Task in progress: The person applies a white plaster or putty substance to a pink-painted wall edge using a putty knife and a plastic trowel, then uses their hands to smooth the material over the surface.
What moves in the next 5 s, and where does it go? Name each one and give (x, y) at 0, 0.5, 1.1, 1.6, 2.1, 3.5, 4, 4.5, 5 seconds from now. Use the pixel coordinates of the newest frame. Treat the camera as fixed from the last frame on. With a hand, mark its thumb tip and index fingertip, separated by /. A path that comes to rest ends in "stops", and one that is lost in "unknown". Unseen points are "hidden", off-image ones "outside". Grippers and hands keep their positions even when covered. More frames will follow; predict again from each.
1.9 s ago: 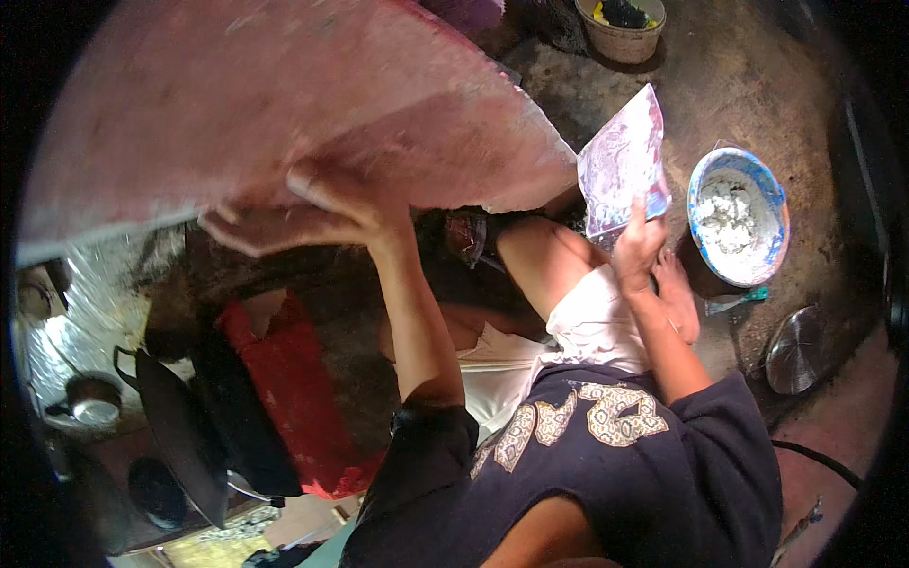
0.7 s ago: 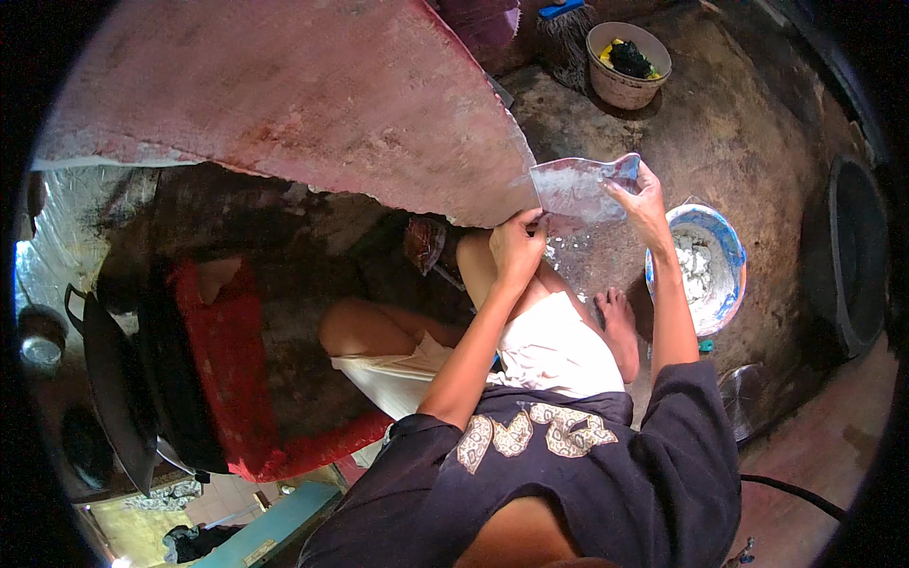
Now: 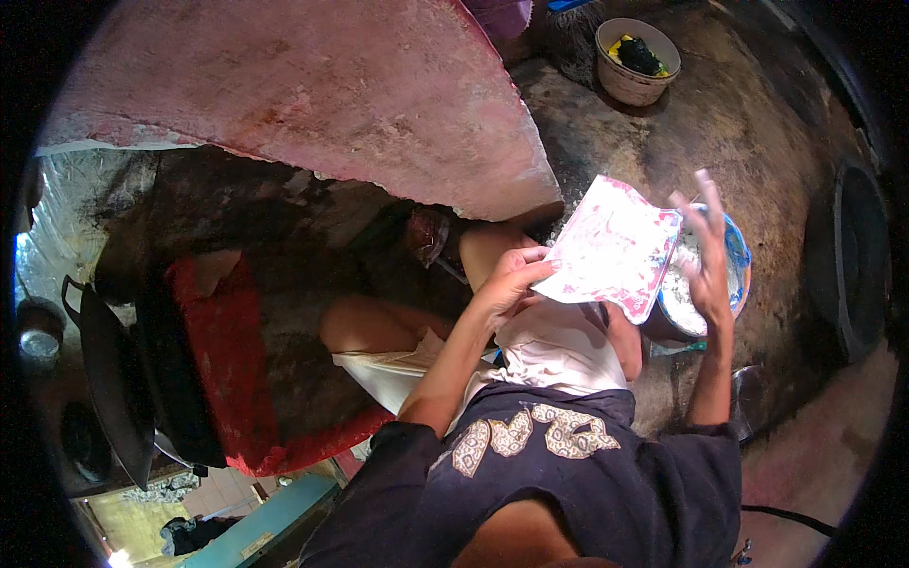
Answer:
red plastic trowel smeared with plaster: (611, 251) (588, 229) (597, 152) (589, 137) (584, 125) (596, 118) (598, 71) (629, 184) (612, 181)
left hand: (556, 264)/(564, 259) (519, 225)/(553, 243) (566, 239)/(570, 220) (559, 245)/(564, 228) (555, 246)/(562, 233) (555, 254)/(557, 241) (558, 247)/(560, 234) (516, 247)/(488, 226) (427, 192)/(323, 196)
right hand: (675, 252)/(679, 198) (643, 244)/(634, 230) (629, 152)/(613, 140) (625, 138)/(605, 124) (625, 113)/(597, 96) (635, 112)/(612, 93) (650, 54)/(615, 16) (655, 175)/(654, 139) (614, 149)/(613, 127)

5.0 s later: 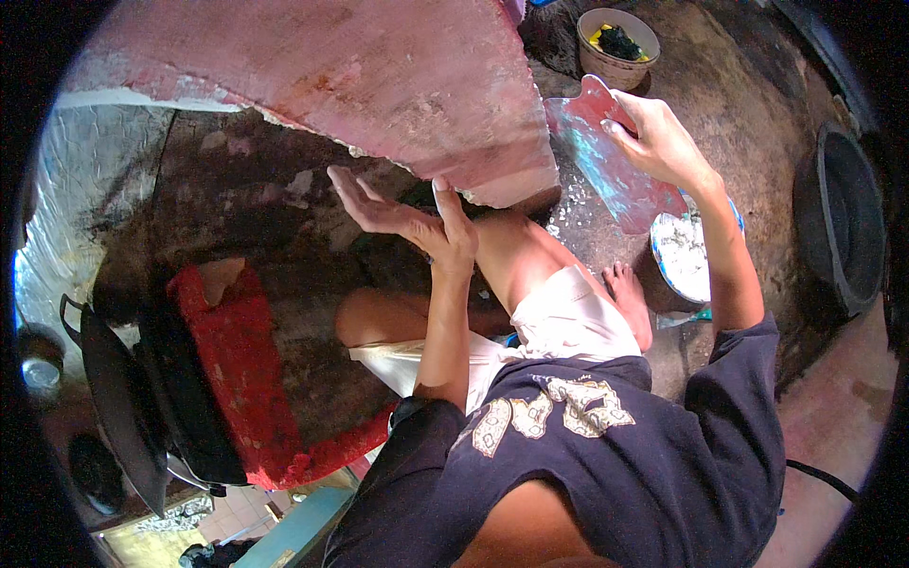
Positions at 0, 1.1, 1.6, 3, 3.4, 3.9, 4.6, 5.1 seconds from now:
red plastic trowel smeared with plaster: (611, 156) (628, 148) (628, 179) (553, 168) (548, 177) (556, 191) (540, 169) (556, 167)
left hand: (441, 175)/(338, 184) (441, 167)/(347, 169) (334, 190)/(286, 178) (322, 196)/(286, 185) (321, 197)/(286, 184) (327, 190)/(281, 185) (307, 204)/(280, 195) (316, 200)/(283, 190)
right hand: (610, 126)/(607, 107) (647, 117)/(646, 84) (650, 203)/(652, 185) (551, 231)/(556, 180) (558, 232)/(558, 184) (559, 234)/(562, 193) (565, 229)/(557, 183) (562, 211)/(564, 170)

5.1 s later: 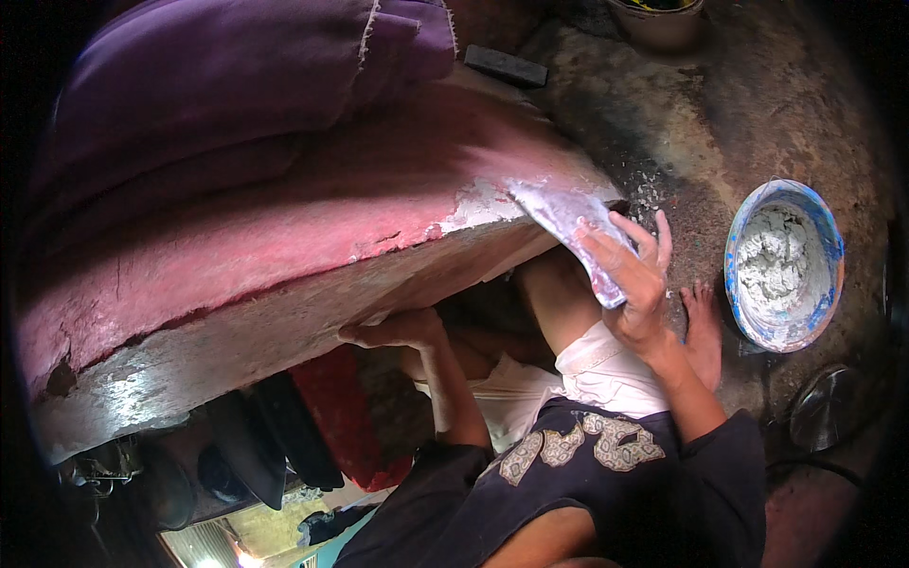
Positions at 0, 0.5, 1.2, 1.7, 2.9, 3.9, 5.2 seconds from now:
red plastic trowel smeared with plaster: (572, 227) (513, 348) (604, 279) (615, 291) (539, 360) (490, 316) (632, 279)
putty knife with green handle: (772, 346) (772, 346) (772, 346) (772, 346) (782, 300) (801, 253) (795, 266)
left hand: (330, 333)/(322, 293) (334, 313)/(331, 277) (630, 348)/(616, 303) (589, 326)/(592, 307) (524, 394)/(519, 381) (459, 338)/(458, 315) (593, 284)/(589, 252)
right hand: (586, 278)/(578, 236) (570, 402)/(549, 382) (667, 329)/(661, 304) (732, 290)/(718, 285) (796, 315)/(808, 299) (804, 277)/(811, 264) (800, 306)/(802, 289)

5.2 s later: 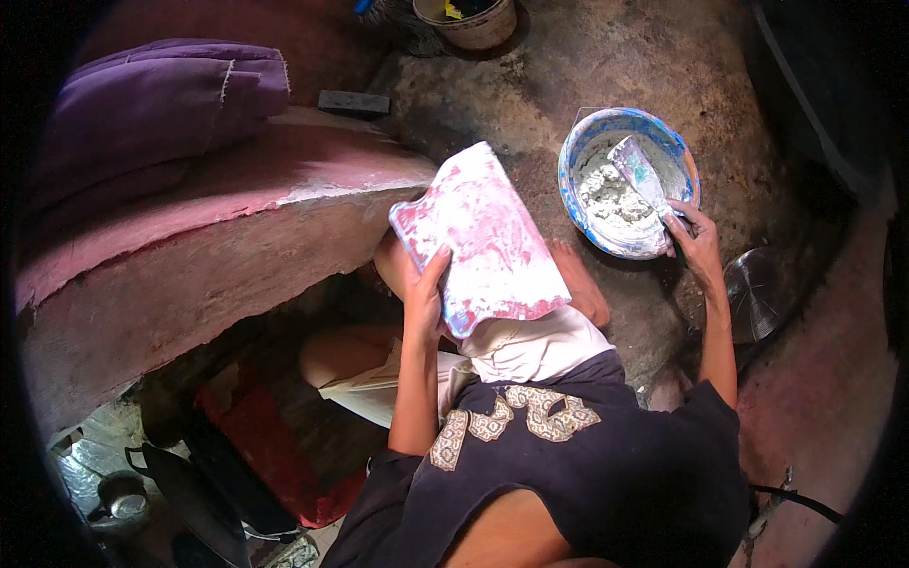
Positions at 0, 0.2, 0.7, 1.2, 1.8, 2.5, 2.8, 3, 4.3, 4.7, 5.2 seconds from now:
red plastic trowel smeared with plaster: (480, 241) (497, 261) (390, 369) (325, 402) (324, 401) (328, 396) (331, 395) stops
putty knife with green handle: (649, 190) (658, 221) (445, 229) (418, 224) (405, 220) (399, 218) (407, 228) (405, 228) (392, 229) (391, 213) (393, 216)
left hand: (443, 252)/(438, 233) (464, 265)/(463, 244) (360, 382)/(356, 328) (296, 407)/(295, 384) (296, 410)/(297, 378) (302, 406)/(301, 368) (304, 405)/(303, 372) (305, 402)/(303, 377) (306, 404)/(300, 374) (308, 403)/(301, 365) (309, 403)/(305, 364)
right hand: (665, 217)/(663, 205) (666, 247)/(662, 226) (490, 264)/(472, 233) (463, 252)/(438, 222) (455, 242)/(429, 219) (451, 243)/(423, 218) (452, 246)/(429, 227) (451, 244)/(427, 225) (438, 256)/(407, 225) (442, 248)/(410, 214) (439, 241)/(413, 215)

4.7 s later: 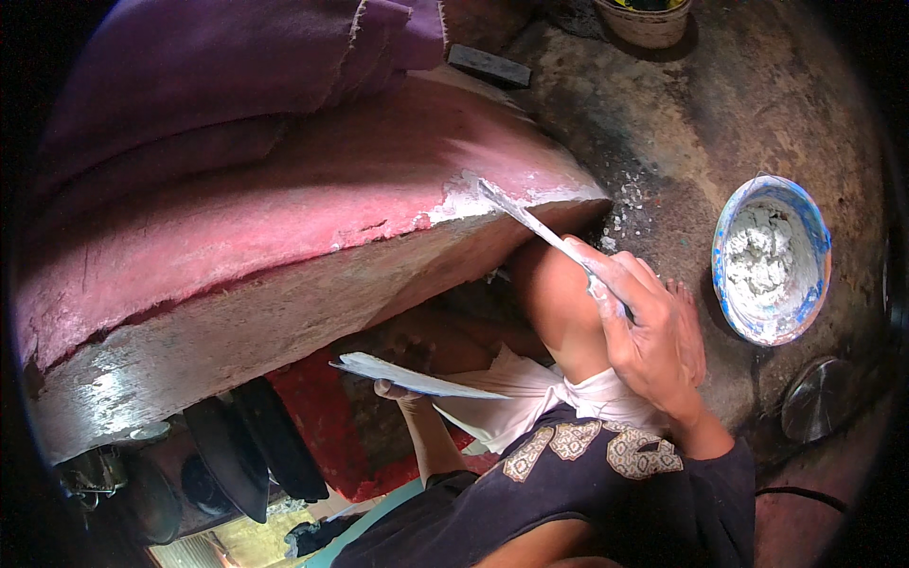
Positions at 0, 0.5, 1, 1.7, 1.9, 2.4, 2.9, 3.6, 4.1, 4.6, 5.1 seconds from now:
putty knife with green handle: (548, 237) (551, 242) (541, 259) (532, 274) (504, 274) (498, 276) (524, 269) (556, 247) (567, 236) (601, 234) (562, 247)
right hand: (599, 299)/(577, 253) (599, 290)/(577, 250) (566, 321)/(554, 268) (537, 334)/(532, 279) (512, 330)/(509, 273) (501, 333)/(506, 270) (508, 322)/(522, 262) (585, 307)/(550, 253) (608, 295)/(563, 245) (635, 284)/(605, 237) (603, 310)/(576, 246)

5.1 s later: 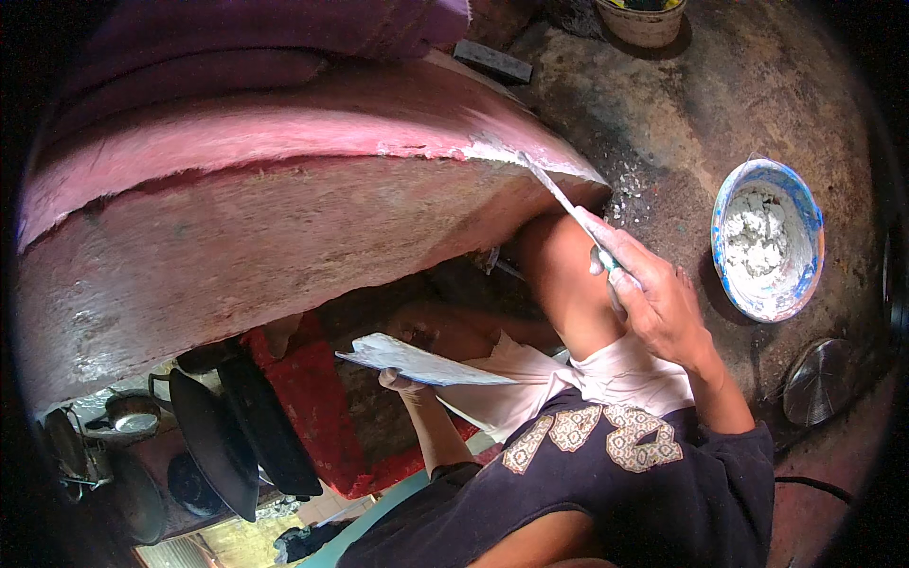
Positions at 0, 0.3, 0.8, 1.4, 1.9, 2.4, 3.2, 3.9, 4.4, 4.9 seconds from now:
putty knife with green handle: (574, 213) (549, 219) (560, 213) (563, 219) (572, 205) (593, 166) (555, 165) (546, 163) (561, 192) (572, 187)
right hand: (616, 275)/(587, 212) (595, 294)/(565, 217) (602, 286)/(578, 216) (594, 285)/(574, 227) (600, 253)/(580, 217) (642, 201)/(604, 160) (589, 180)/(558, 157) (587, 178)/(556, 154) (584, 213)/(563, 184) (588, 208)/(570, 179)

